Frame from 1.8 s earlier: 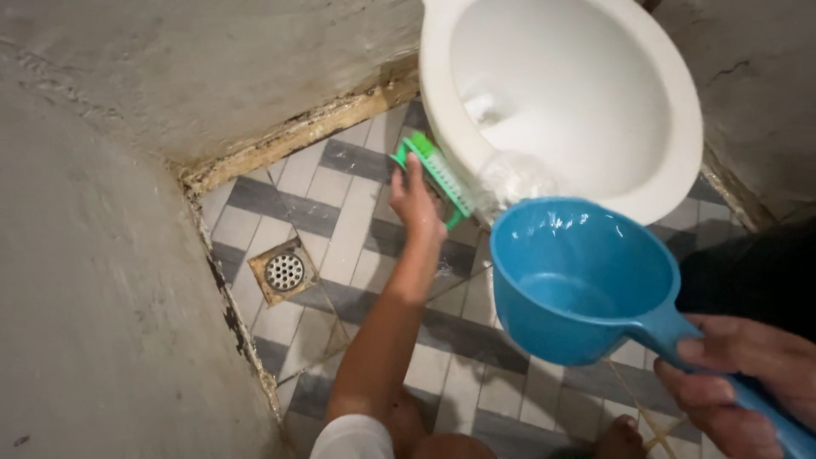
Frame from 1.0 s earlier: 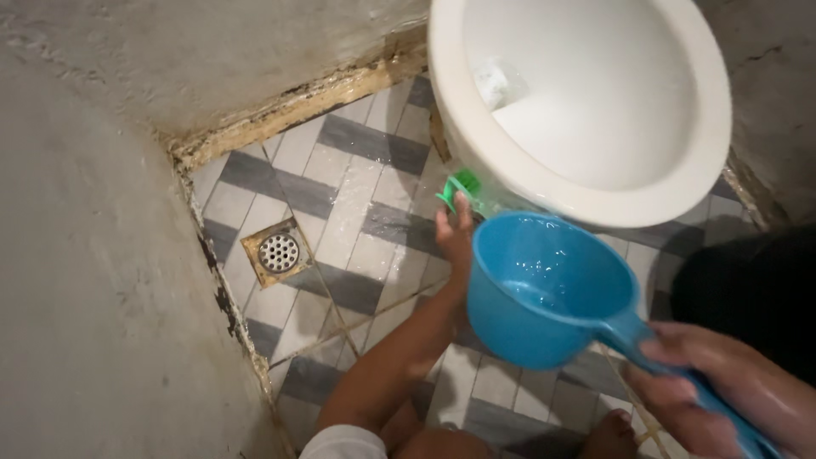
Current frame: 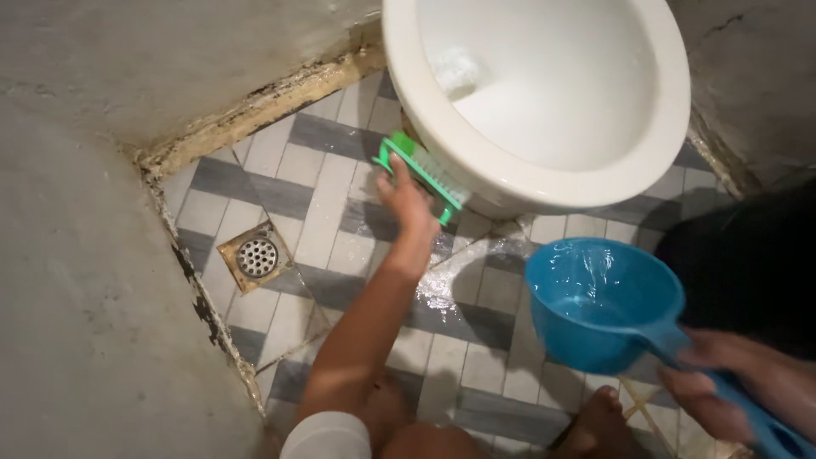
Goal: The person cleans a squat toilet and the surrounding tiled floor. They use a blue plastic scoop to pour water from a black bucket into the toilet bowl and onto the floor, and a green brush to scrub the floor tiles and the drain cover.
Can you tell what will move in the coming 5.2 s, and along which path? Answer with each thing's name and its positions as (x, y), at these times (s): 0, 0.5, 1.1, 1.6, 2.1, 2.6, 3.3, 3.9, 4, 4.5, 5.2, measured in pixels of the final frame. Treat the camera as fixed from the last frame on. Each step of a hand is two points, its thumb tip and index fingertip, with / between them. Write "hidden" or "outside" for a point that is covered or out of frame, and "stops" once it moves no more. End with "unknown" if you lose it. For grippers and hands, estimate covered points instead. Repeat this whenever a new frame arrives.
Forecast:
blue plastic scoop: (607, 306) (576, 296) (432, 228) (714, 53) outside (815, 266) outside outside outside outside outside
green scrub brush: (421, 177) (471, 247) (386, 252) (366, 222) (485, 291) (691, 250) outside outside outside outside (741, 263)
left hand: (395, 165)/(395, 171) (472, 238)/(465, 227) (386, 223)/(389, 215) (368, 217)/(368, 214) (497, 307)/(491, 303) (712, 283)/(682, 253) outside outside outside/(809, 146) outside/(813, 170) (773, 260)/(718, 247)
right hand: (682, 345)/(685, 375) (634, 354)/(614, 349) (435, 308)/(438, 271) (623, 217)/(632, 187) outside outside outside outside outside outside (801, 347)/(798, 353)

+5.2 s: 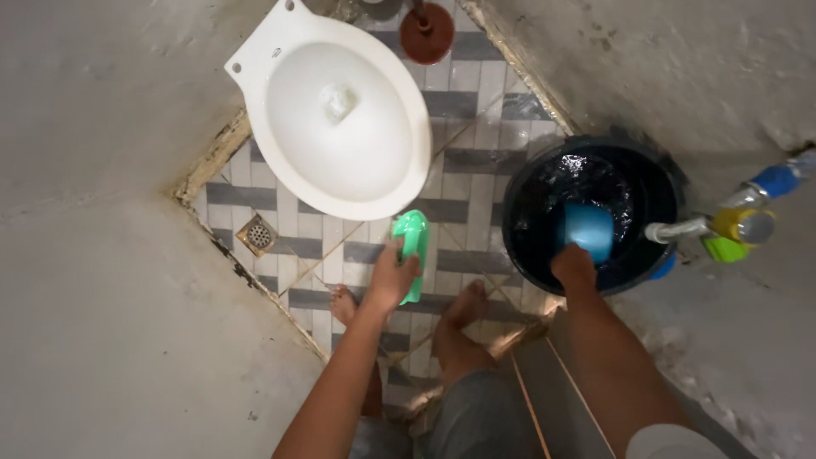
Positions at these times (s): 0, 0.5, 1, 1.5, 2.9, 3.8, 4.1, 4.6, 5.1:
blue plastic scoop: (587, 232) (561, 216) (486, 76) outside outside outside (522, 179) (584, 217) (556, 209)
green scrub brush: (411, 255) (450, 246) (379, 167) (287, 126) (192, 176) (219, 191) (296, 196) (408, 209) (406, 213)
left hand: (414, 256)/(413, 244) (452, 246)/(442, 227) (375, 169)/(372, 149) (281, 124)/(287, 109) (180, 171)/(192, 162) (208, 183)/(217, 174) (289, 189)/(293, 178) (405, 205)/(402, 194) (408, 215)/(401, 201)
right hand: (561, 252)/(567, 253) (568, 264)/(571, 279) (516, 121)/(514, 128) (478, 9)/(478, 18) (221, 47)/(218, 10) (270, 121)/(290, 100) (505, 252)/(516, 241) (574, 250)/(579, 252) (551, 229)/(554, 245)

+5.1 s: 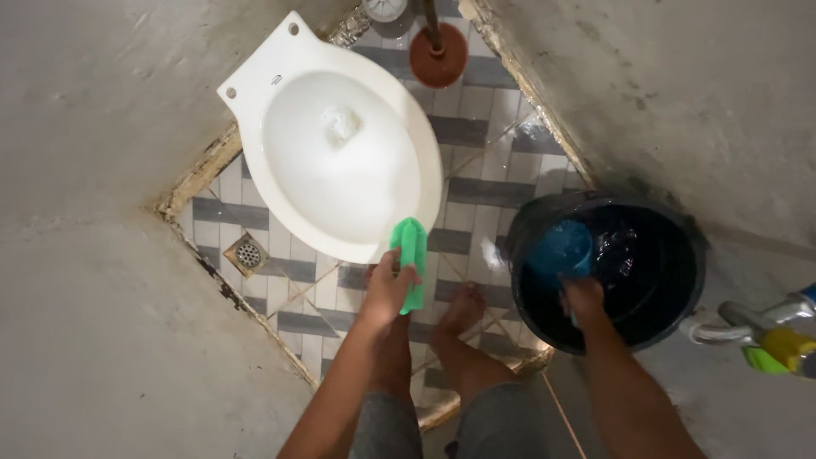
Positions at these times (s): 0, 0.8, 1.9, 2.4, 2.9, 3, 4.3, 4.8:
blue plastic scoop: (562, 251) (489, 240) (579, 229) (613, 273) (564, 244) (573, 246) (426, 186) (463, 170)
green scrub brush: (409, 264) (370, 261) (321, 249) (448, 246) (437, 248) (440, 254) (245, 242) (272, 251)
left hand: (412, 268)/(404, 248) (369, 264)/(362, 240) (319, 246)/(315, 228) (446, 245)/(439, 229) (439, 253)/(433, 234) (442, 261)/(436, 240) (240, 241)/(246, 222) (267, 246)/(271, 229)
right hand: (556, 272)/(558, 289) (515, 323)/(517, 318) (511, 252)/(523, 256) (578, 296)/(592, 292) (570, 269)/(565, 282) (582, 276)/(575, 290) (389, 223)/(402, 220) (377, 228)/(429, 212)

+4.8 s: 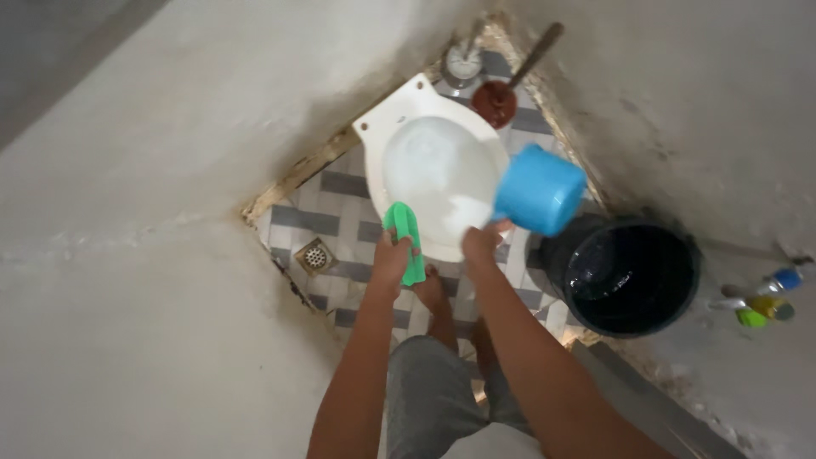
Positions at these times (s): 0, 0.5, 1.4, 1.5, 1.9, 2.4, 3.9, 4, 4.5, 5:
blue plastic scoop: (539, 191) (625, 273) (613, 255) (630, 260) (615, 254) (567, 247) (490, 97) (511, 104) (619, 242) (618, 258)
green scrub brush: (405, 242) (495, 256) (536, 262) (544, 268) (531, 285) (485, 291) (341, 267) (352, 267) (446, 272) (525, 247)
left hand: (409, 238)/(400, 226) (500, 256)/(487, 243) (541, 266)/(528, 250) (550, 273)/(536, 257) (537, 286)/(519, 268) (486, 288)/(476, 274) (338, 266)/(336, 256) (350, 264)/(348, 255) (446, 270)/(439, 258) (526, 249)/(513, 238)
right hand: (471, 230)/(507, 221) (602, 300)/(620, 292) (608, 287)/(608, 296) (622, 294)/(621, 303) (615, 292)/(621, 302) (588, 285)/(589, 291) (483, 149)/(495, 126) (504, 166)/(519, 143) (583, 290)/(602, 279) (602, 287)/(609, 283)

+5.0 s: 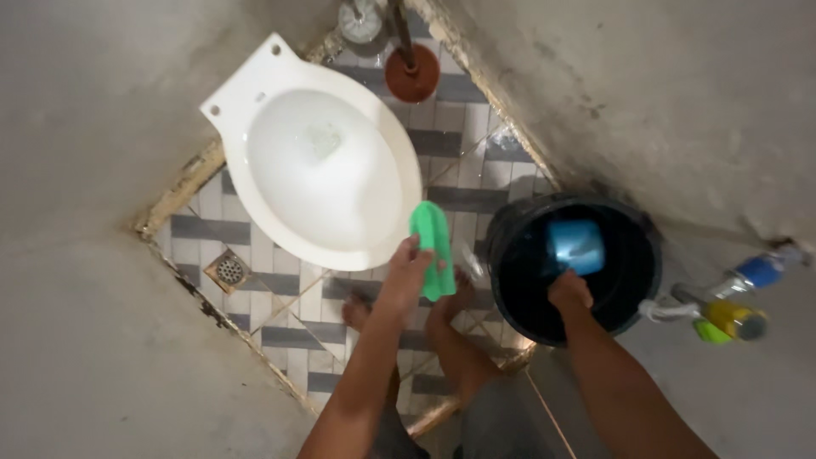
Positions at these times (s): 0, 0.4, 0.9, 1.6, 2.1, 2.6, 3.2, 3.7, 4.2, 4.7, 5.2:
blue plastic scoop: (575, 247) (540, 246) (582, 269) (489, 169) (497, 150) (463, 118) (503, 77) (417, 48) (602, 252) (578, 243) (532, 248)
green scrub brush: (433, 249) (439, 245) (412, 264) (367, 256) (400, 239) (368, 245) (357, 243) (332, 252) (376, 251) (398, 257) (404, 259)
left hand: (430, 252)/(422, 237) (441, 251)/(437, 234) (412, 267)/(402, 250) (364, 258)/(362, 240) (399, 240)/(394, 222) (366, 246)/(363, 230) (354, 245)/(353, 229) (328, 251)/(330, 236) (373, 254)/(367, 236) (400, 261)/(393, 243) (406, 263)/(399, 248)
right hand: (558, 284)/(568, 278) (530, 263)/(531, 271) (580, 321)/(582, 334) (501, 206)/(514, 200) (520, 192)/(527, 187) (476, 159)/(486, 148) (498, 133)/(510, 118) (431, 136)/(428, 103) (556, 318)/(575, 312) (557, 283)/(572, 273) (515, 271)/(521, 272)

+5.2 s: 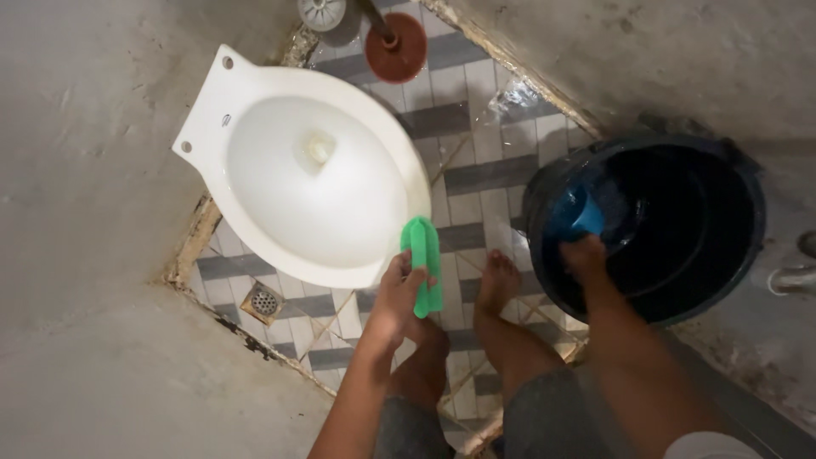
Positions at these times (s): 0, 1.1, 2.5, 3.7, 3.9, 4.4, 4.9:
blue plastic scoop: (578, 214) (511, 285) (243, 260) (326, 110) (384, 149) (389, 233) (260, 236)
green scrub brush: (422, 265) (283, 368) (192, 415) (227, 419) (238, 416) (249, 427) (235, 452)
left hand: (423, 269)/(415, 252) (269, 381)/(272, 349) (181, 426)/(192, 397) (216, 427)/(225, 395) (228, 423)/(236, 391) (241, 436)/(247, 401) outside/(233, 427)
right hand: (563, 245)/(570, 244) (561, 357)/(578, 360) (277, 294)/(302, 295) (350, 122)/(366, 129) (404, 172)/(425, 172) (419, 289)/(439, 264) (313, 296)/(312, 270)

